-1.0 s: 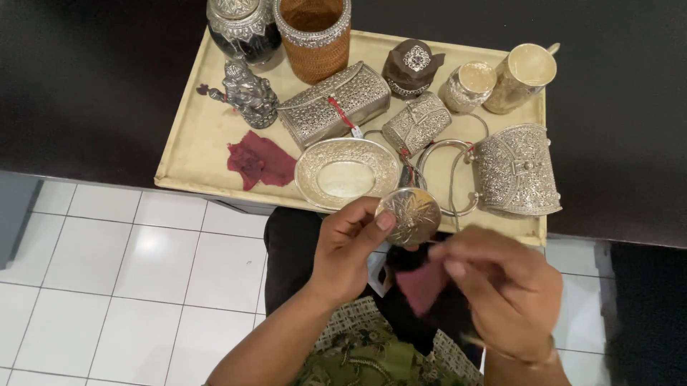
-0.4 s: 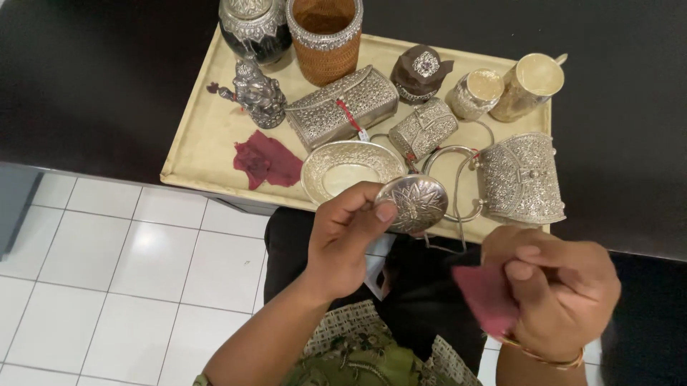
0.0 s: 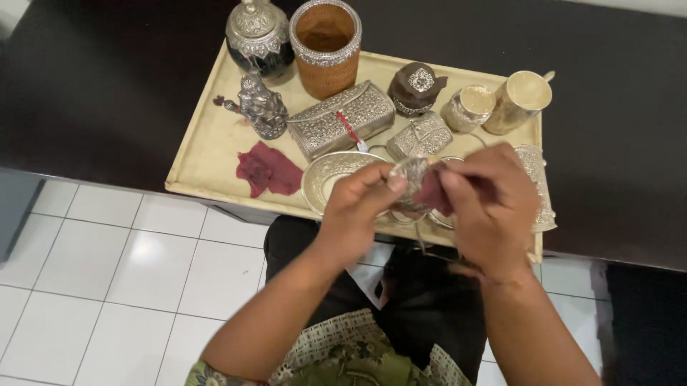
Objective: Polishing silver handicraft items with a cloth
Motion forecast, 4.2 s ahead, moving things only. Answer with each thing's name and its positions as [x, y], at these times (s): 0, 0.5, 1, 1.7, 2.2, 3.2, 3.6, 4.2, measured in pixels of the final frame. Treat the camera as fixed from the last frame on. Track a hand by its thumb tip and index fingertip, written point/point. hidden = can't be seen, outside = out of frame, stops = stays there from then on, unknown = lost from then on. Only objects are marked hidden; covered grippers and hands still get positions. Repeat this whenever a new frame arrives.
round engraved silver lid: [411, 184] [401, 171] [417, 180] [414, 179] [405, 179] [404, 189] [401, 197] [418, 244]
maroon polishing cloth: [434, 190] [417, 172] [432, 185] [429, 187] [422, 187] [421, 186] [422, 187] [401, 218]
left hand: [403, 181]/[407, 192] [392, 163]/[400, 169] [410, 179]/[415, 190] [404, 175]/[409, 189] [392, 176]/[400, 189] [399, 183]/[397, 196] [336, 156]/[312, 115] [340, 153]/[322, 112]
right hand: [451, 179]/[455, 176] [428, 166]/[427, 158] [436, 171]/[439, 163] [427, 176]/[439, 155] [420, 185]/[432, 149] [414, 190]/[423, 144] [416, 180]/[417, 153] [398, 224]/[378, 204]

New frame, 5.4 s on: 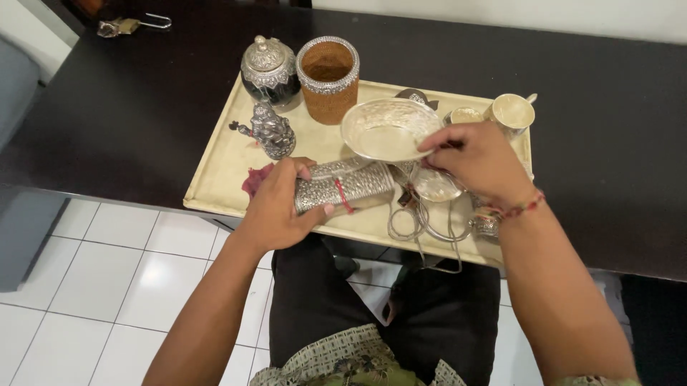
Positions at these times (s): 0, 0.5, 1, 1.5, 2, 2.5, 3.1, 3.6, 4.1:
round engraved silver lid: [437, 184] [395, 168] [392, 165] [411, 161] [394, 192] [400, 209] [405, 218] [396, 216] [396, 227]
maroon polishing cloth: [430, 162] [423, 153] [415, 145] [408, 138] [412, 180] [419, 196] [426, 223] [414, 226] [414, 226]
oval silver bowl: [392, 130] [352, 137] [349, 138] [353, 141] stops
left hand: [325, 210]/[305, 180] [317, 218]/[304, 183] [320, 217]/[318, 181] [333, 197]/[322, 165] [395, 198]/[396, 187] [396, 211]/[396, 209] [397, 224]/[398, 221] [387, 220]/[390, 215] [398, 238]/[397, 237]
right hand: [429, 165]/[418, 151] [383, 149]/[379, 143] [387, 144]/[380, 126] [407, 136]/[406, 111] [407, 185]/[437, 149] [415, 203]/[454, 185] [430, 226]/[429, 201] [432, 227]/[429, 218] [413, 234]/[418, 233]

